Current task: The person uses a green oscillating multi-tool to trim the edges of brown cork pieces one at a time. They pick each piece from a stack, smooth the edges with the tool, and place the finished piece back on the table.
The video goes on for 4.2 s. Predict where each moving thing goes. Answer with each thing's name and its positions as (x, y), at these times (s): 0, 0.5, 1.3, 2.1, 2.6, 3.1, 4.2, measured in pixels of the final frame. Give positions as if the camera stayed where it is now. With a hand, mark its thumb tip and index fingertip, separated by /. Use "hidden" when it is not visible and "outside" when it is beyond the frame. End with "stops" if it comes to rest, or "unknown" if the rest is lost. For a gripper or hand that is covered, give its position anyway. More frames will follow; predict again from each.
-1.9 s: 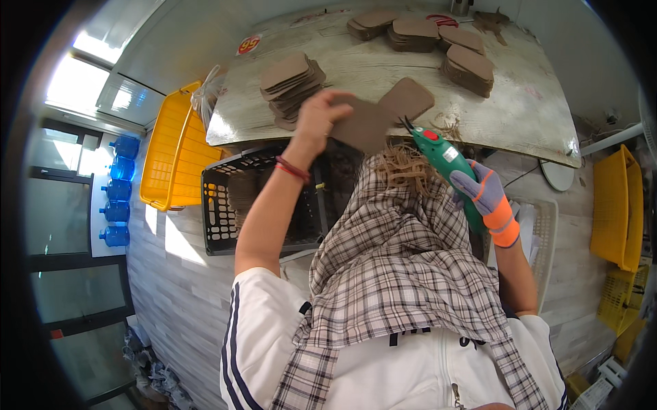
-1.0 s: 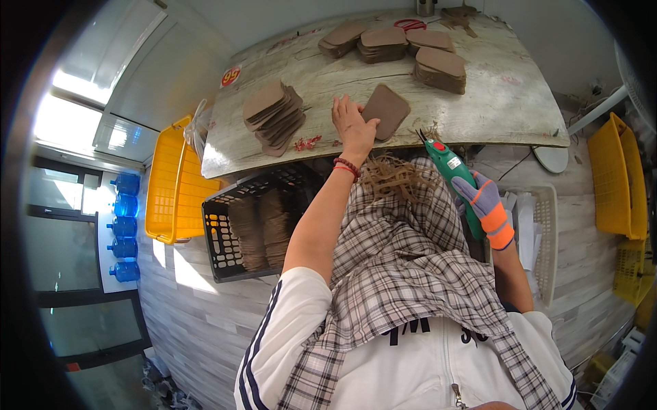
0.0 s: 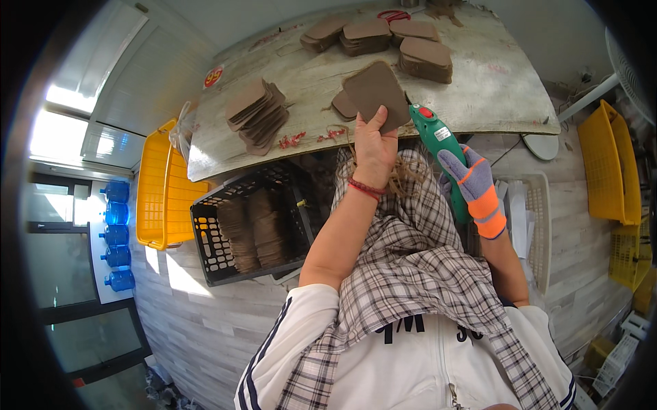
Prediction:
green electric cutting tool: (439, 140) (452, 133) (437, 152) (425, 169) (408, 165) (434, 159) (445, 166)
brown cork piece: (377, 96) (392, 118) (380, 151) (359, 160) (366, 182) (241, 89) (244, 100)
left hand: (382, 107)/(370, 95) (392, 130)/(387, 116) (370, 153)/(371, 137) (357, 146)/(356, 138) (375, 164)/(377, 151) (224, 90)/(219, 89) (340, 129)/(338, 136)
right hand: (441, 154)/(443, 153) (454, 148)/(455, 146) (443, 166)/(444, 165) (431, 183)/(434, 178) (413, 178)/(416, 173) (440, 172)/(442, 171) (448, 179)/(451, 176)

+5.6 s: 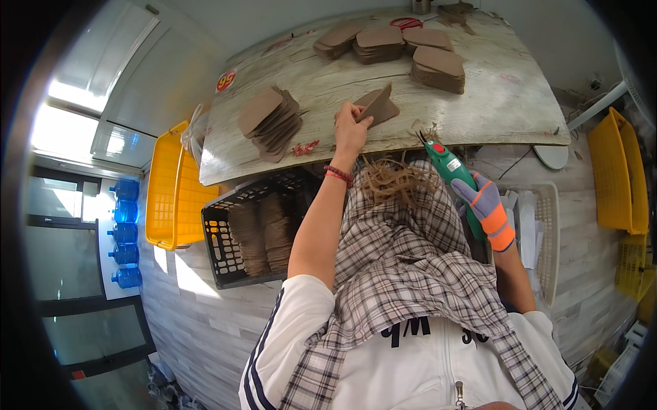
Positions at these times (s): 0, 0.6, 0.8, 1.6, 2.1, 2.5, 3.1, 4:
green electric cutting tool: (451, 170) (455, 154) (455, 151) (469, 148) (457, 158) (454, 171) (441, 178) (448, 171)
brown cork piece: (377, 105) (391, 88) (394, 90) (404, 120) (401, 150) (380, 155) (388, 176) (255, 102)
left hand: (370, 116)/(357, 115) (391, 103)/(385, 94) (396, 105)/(388, 95) (393, 131)/(390, 117) (388, 154)/(390, 137) (369, 148)/(366, 137) (384, 159)/(385, 152) (232, 105)/(219, 95)
right hand: (454, 182)/(458, 180) (455, 167)/(457, 163) (454, 163)/(457, 163) (472, 161)/(472, 161) (462, 172)/(463, 170) (461, 186)/(461, 184) (447, 193)/(450, 190) (452, 183)/(455, 181)

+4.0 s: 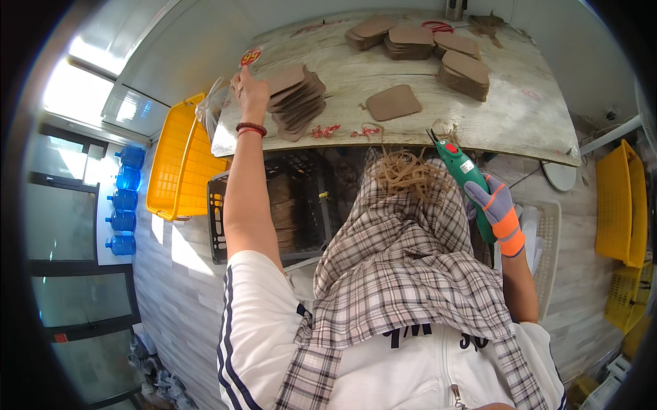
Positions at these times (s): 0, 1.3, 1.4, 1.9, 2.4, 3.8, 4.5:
green electric cutting tool: (464, 172) (467, 155) (468, 156) (479, 145) (482, 167) (455, 179) (441, 169)
brown cork piece: (393, 102) (414, 88) (417, 90) (436, 113) (423, 130) (401, 163) (383, 174)
left hand: (257, 79)/(245, 68) (413, 102)/(402, 90) (416, 104)/(405, 91) (434, 129)/(427, 112) (406, 141)/(409, 123) (398, 145)/(399, 138) (383, 157)/(388, 141)
right hand: (467, 184)/(469, 183) (467, 169)/(467, 167) (467, 168)/(469, 167) (478, 158)/(478, 159) (483, 182)/(485, 179) (459, 193)/(463, 191) (445, 182)/(447, 179)

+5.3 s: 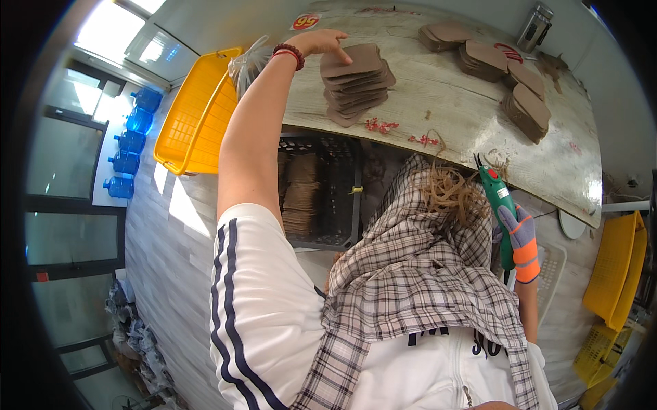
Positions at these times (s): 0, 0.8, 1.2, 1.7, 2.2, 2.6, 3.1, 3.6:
green electric cutting tool: (498, 197) (496, 194) (499, 151) (487, 122) (533, 192) (531, 201) stops
brown cork piece: (351, 60) (377, 63) hidden hidden hidden hidden hidden hidden
stack of brown cork pieces: (356, 80) (379, 80) (428, 104) (404, 100) (330, 218) (344, 227) (344, 228) (337, 228)
left hand: (349, 60)/(343, 37) (373, 97)/(382, 70) (424, 119)/(426, 85) (410, 109)/(408, 82) (329, 222)/(336, 207) (344, 224)/(354, 213) (344, 230)/(354, 212) (344, 218)/(349, 211)
right hand: (500, 208)/(501, 207) (498, 205)/(498, 206) (497, 159)/(500, 164) (485, 127)/(488, 133) (537, 203)/(532, 207) (533, 212)/(533, 216) (532, 210)/(529, 216) (531, 211)/(528, 218)

